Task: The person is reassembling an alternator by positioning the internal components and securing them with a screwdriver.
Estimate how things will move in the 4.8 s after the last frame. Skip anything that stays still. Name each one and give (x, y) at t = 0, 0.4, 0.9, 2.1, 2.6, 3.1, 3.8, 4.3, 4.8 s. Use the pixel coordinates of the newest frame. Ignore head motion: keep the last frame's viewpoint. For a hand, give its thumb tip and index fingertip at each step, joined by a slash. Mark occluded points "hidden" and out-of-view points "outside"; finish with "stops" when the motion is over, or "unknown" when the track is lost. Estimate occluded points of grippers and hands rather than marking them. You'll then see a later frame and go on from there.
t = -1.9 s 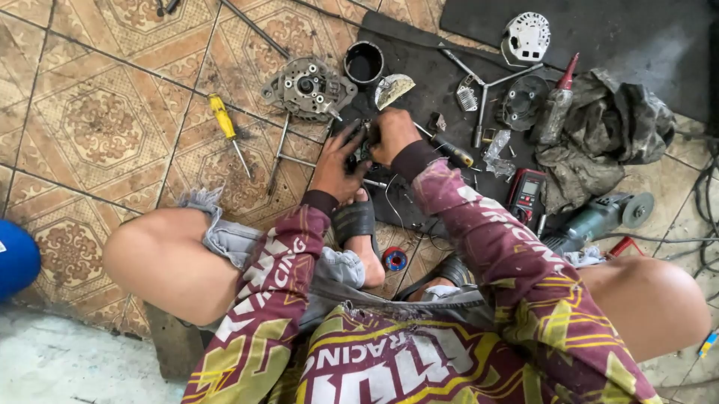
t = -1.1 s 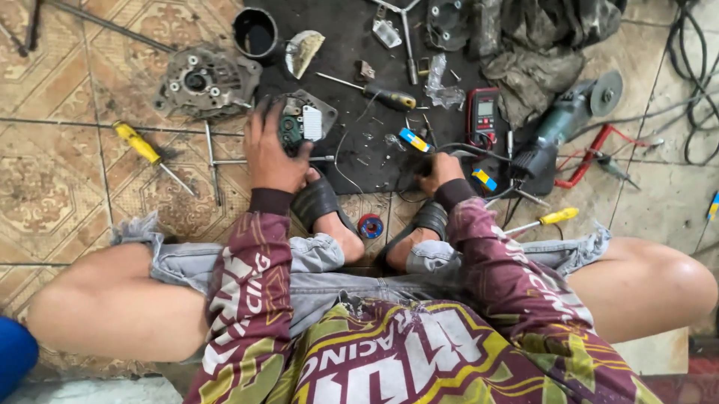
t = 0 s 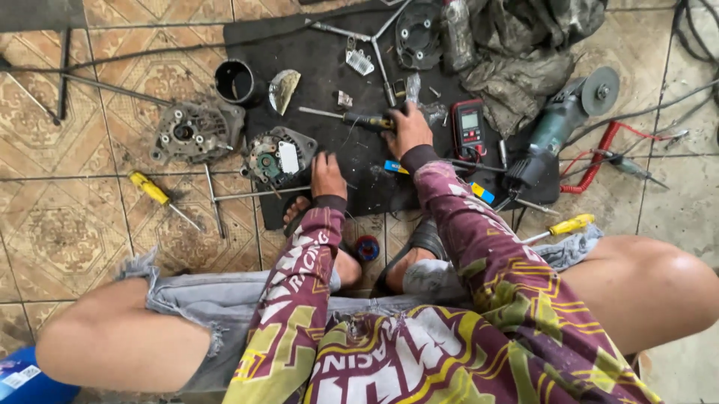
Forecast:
black-handled screwdriver: (353, 118) (365, 92) (365, 92) (388, 124) (334, 161) (323, 160) (320, 161) (316, 159) (319, 164)
left hand: (334, 174)/(334, 154) (333, 174)/(332, 160) (345, 173)/(340, 174) (346, 167)/(347, 153) (344, 159)/(344, 163) (333, 155)/(339, 167) (339, 152)/(341, 164) (343, 153)/(346, 162) (347, 158)/(345, 160)
right hand: (386, 137)/(389, 115) (401, 114)/(405, 101) (377, 147)/(379, 136) (401, 153)/(409, 147) (373, 138)/(380, 133) (378, 99)/(380, 95) (393, 116)/(391, 108) (375, 99)/(375, 89) (418, 109)/(417, 109)

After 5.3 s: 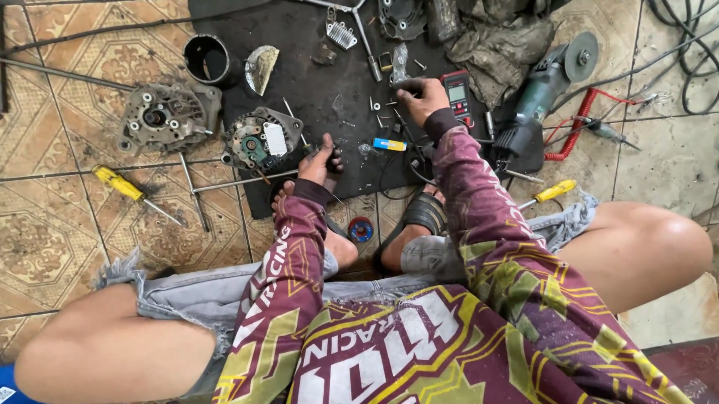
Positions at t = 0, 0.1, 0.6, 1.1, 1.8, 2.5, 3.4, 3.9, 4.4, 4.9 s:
black-handled screwdriver: (303, 141) (302, 144) (300, 148) (305, 147) (369, 137) (433, 127) (357, 165) (355, 163) (370, 130) (382, 116)
red and blue solder spool: (359, 229) (359, 229) (359, 229) (359, 229) (359, 229) (356, 215) (346, 211) stops
left hand: (329, 137)/(332, 149) (332, 139)/(333, 149) (341, 144)/(343, 145) (313, 134)/(342, 135) (294, 165)/(296, 145) (319, 182)/(326, 153) (349, 179)/(353, 177) (346, 176)/(351, 172) (343, 172)/(344, 174) (337, 167)/(339, 173)
right hand: (399, 96)/(397, 94) (399, 101)/(397, 97) (386, 108)/(394, 104) (361, 137)/(359, 132) (338, 160)/(340, 156) (416, 154)/(414, 149) (355, 188)/(362, 175) (356, 181)/(363, 172) (366, 150)/(373, 143) (386, 132)/(394, 123)

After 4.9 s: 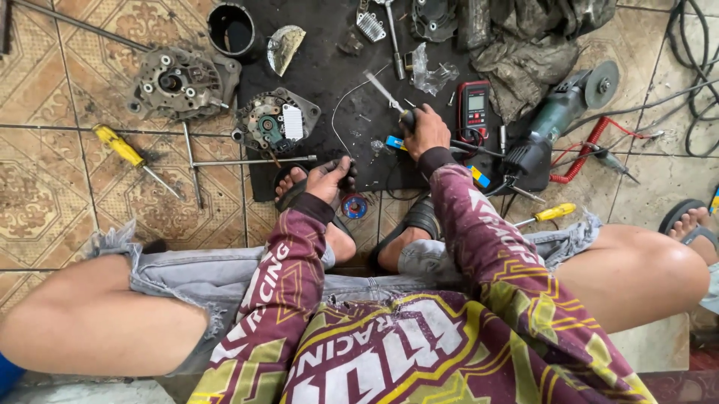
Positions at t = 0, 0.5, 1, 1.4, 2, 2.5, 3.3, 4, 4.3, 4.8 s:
black-handled screwdriver: (401, 111) (452, 111) (477, 122) (490, 100) (402, 138) (385, 135) (386, 137) (375, 149) (391, 162) (394, 165)
left hand: (350, 157)/(350, 163) (358, 149)/(358, 156) (359, 151)/(359, 155) (369, 114)/(359, 118) (346, 154)/(367, 137) (341, 151)/(349, 135) (347, 156)/(348, 149) (330, 154)/(334, 149) (321, 159)/(327, 153) (327, 163)/(331, 157)
right hand: (403, 129)/(412, 121) (425, 134)/(416, 130) (442, 162)/(440, 140) (446, 129)/(448, 106) (374, 172)/(380, 166) (362, 163)/(371, 164) (361, 154)/(372, 171) (398, 185)/(381, 140) (439, 194)/(410, 148) (445, 195)/(410, 151)

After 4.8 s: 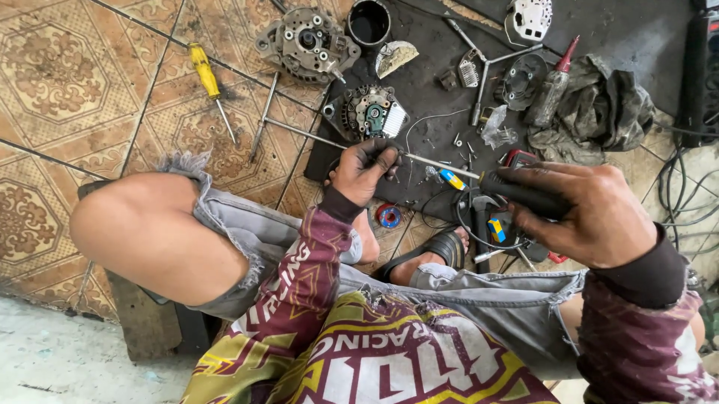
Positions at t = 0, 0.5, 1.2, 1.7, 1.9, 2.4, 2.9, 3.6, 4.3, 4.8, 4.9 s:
black-handled screwdriver: (484, 178) (462, 134) (424, 114) (401, 96) (414, 92) (405, 89) (406, 92) (420, 86) (406, 84) stops
left hand: (394, 156)/(396, 153) (391, 124)/(390, 121) (378, 121)/(390, 106) (385, 127)/(388, 104) stops
right hand: (520, 218)/(505, 172) (493, 151)/(474, 127) (450, 132)/(461, 122) (419, 103)/(401, 77) (378, 96)/(432, 62) (388, 77)/(438, 67) (401, 88)/(435, 68) (386, 94)/(429, 35) (393, 78)/(438, 76) (410, 87)/(429, 72) (381, 72)/(443, 65)

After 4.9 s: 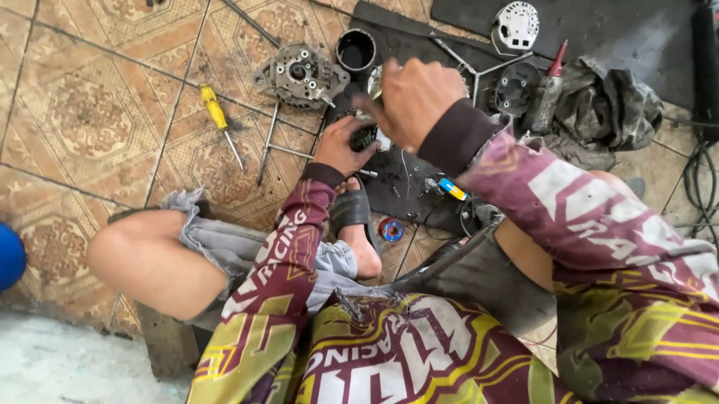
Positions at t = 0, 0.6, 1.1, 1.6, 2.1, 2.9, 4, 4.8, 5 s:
black-handled screwdriver: (376, 105) (379, 110) (371, 116) (375, 113) (370, 114) (376, 110) (373, 118) (371, 122) (367, 129)
left hand: (376, 146)/(374, 123) (382, 148)/(370, 127) (387, 149)/(374, 127) (387, 150)/(372, 127) (386, 150)/(372, 127) (388, 153)/(374, 129) (386, 154)/(373, 130) (388, 161)/(369, 114) (388, 161)/(369, 116)
right hand: (354, 97)/(410, 86) (380, 121)/(391, 90) (385, 128)/(393, 107) (376, 123)/(383, 89) (377, 116)/(389, 97) (388, 126)/(374, 100) (381, 125)/(391, 104) (387, 121)/(388, 115) (380, 127)/(396, 134)

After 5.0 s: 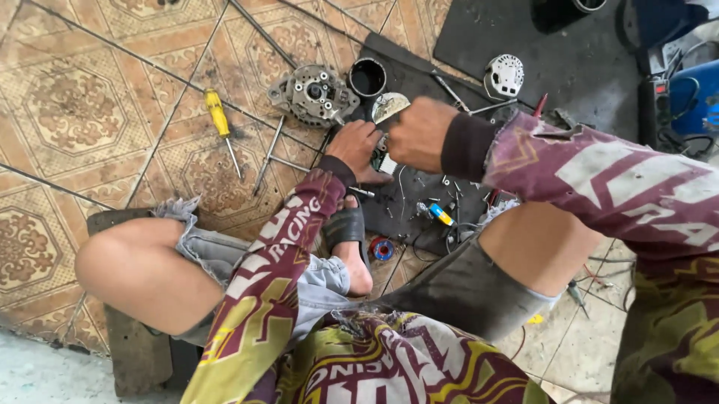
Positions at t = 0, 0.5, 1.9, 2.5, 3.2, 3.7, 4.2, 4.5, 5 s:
black-handled screwdriver: (388, 144) (390, 144) (464, 144) (474, 175) (460, 178) (465, 177) (434, 149) (396, 146) (380, 147)
left hand: (392, 178)/(380, 134) (399, 169)/(373, 136) (372, 169)/(366, 162) (372, 167)/(379, 174) (377, 165)/(371, 186) (370, 181)/(388, 176) (374, 164)/(377, 150) (370, 160)/(372, 153) (368, 162)/(367, 153)
right hand: (400, 143)/(414, 151) (408, 149)/(416, 154) (484, 159)/(490, 142) (503, 191)/(502, 166) (495, 197)/(478, 170) (495, 185)/(485, 177) (456, 155)/(456, 132) (409, 154)/(415, 139) (402, 145)/(404, 144)

